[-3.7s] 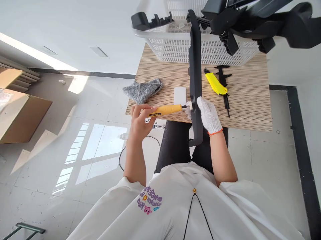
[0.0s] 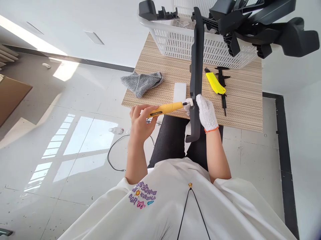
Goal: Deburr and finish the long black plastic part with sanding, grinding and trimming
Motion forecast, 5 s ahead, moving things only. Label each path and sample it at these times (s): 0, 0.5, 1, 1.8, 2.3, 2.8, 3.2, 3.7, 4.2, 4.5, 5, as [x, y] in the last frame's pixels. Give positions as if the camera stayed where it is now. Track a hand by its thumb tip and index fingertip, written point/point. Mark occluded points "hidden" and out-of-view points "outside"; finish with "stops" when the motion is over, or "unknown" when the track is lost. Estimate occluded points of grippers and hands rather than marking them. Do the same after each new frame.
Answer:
long black plastic part: hidden [197, 73] [197, 72] [197, 73] [197, 77] [195, 80] [195, 80] [195, 80] [196, 92] stops
yellow rotary grinder: [166, 109] [166, 106] [165, 106] [165, 106] [164, 103] [166, 110] [169, 103] [168, 91] [163, 51] [161, 39] [165, 89]
left hand: [156, 114]/[158, 107] [156, 113]/[157, 105] [156, 112]/[157, 105] [157, 112]/[157, 104] [154, 110]/[156, 102] [156, 114]/[159, 107] [156, 107]/[161, 100] [155, 97]/[158, 87] [153, 63]/[156, 47] [151, 58]/[153, 40] [153, 95]/[158, 85]

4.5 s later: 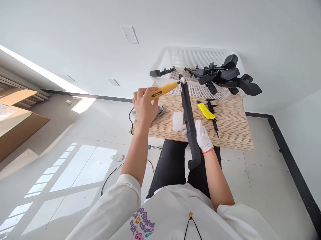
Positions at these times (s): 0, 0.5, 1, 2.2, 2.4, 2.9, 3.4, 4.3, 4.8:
long black plastic part: [189, 120] [189, 120] [188, 113] [188, 115] [189, 118] [188, 118] [189, 119] [189, 120] [189, 122]
yellow rotary grinder: [163, 90] [166, 121] [172, 144] [152, 131] [159, 120] stops
gray cloth: [155, 111] [155, 111] [155, 111] [155, 111] [155, 111] [155, 111] [150, 110] [155, 112] [148, 102]
left hand: [155, 101]/[158, 92] [156, 126]/[160, 119] [160, 147]/[166, 142] [149, 140]/[147, 133] [156, 127]/[154, 121] [152, 117]/[150, 113] [153, 113]/[149, 113] [162, 108]/[156, 110] [149, 96]/[146, 102]
right hand: [199, 120]/[183, 128] [198, 119]/[184, 124] [196, 118]/[185, 127] [192, 122]/[185, 129] stops

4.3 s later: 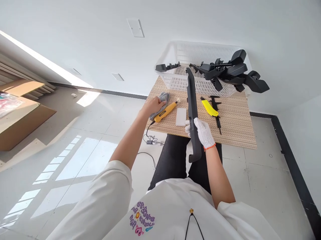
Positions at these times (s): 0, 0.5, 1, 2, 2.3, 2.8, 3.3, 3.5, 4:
long black plastic part: [193, 113] [192, 116] [193, 125] [192, 111] [191, 107] [191, 108] [192, 117] [192, 118] [194, 124]
gray cloth: [160, 103] [155, 93] [185, 100] [170, 81] [170, 79] [171, 79] [174, 84] [177, 83] [178, 94]
left hand: [165, 100]/[159, 103] [153, 87]/[150, 93] [199, 110]/[202, 101] [197, 68]/[188, 45] [196, 57]/[186, 40] [199, 65]/[192, 51] [199, 75]/[193, 63] [202, 83]/[195, 71] [200, 98]/[198, 84]
right hand: [194, 116]/[187, 123] [194, 117]/[187, 123] [193, 118]/[193, 127] [186, 124]/[186, 126] [186, 123]/[186, 127] [186, 123]/[185, 127] [187, 123]/[187, 129] stops

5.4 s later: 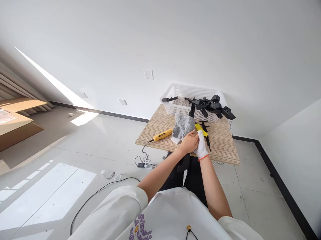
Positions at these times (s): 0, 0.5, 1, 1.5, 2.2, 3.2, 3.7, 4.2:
long black plastic part: hidden [189, 134] [189, 131] [188, 128] [182, 130] [176, 129] [176, 129] [176, 133]
gray cloth: [184, 126] [184, 128] [184, 130] [183, 133] [181, 133] hidden hidden [171, 115]
left hand: [198, 138]/[199, 139] [191, 141]/[195, 143] [190, 149]/[193, 147] [190, 161]/[183, 157] [186, 154]/[184, 154] [181, 150]/[180, 157] stops

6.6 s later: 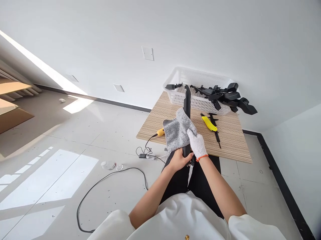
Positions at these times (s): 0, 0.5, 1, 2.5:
long black plastic part: [187, 123] hidden hidden [194, 125]
gray cloth: [178, 131] [179, 138] [182, 137] [184, 134]
right hand: [187, 130]/[186, 138] [189, 142]/[187, 137] [192, 136]/[189, 134] [195, 129]/[193, 122]

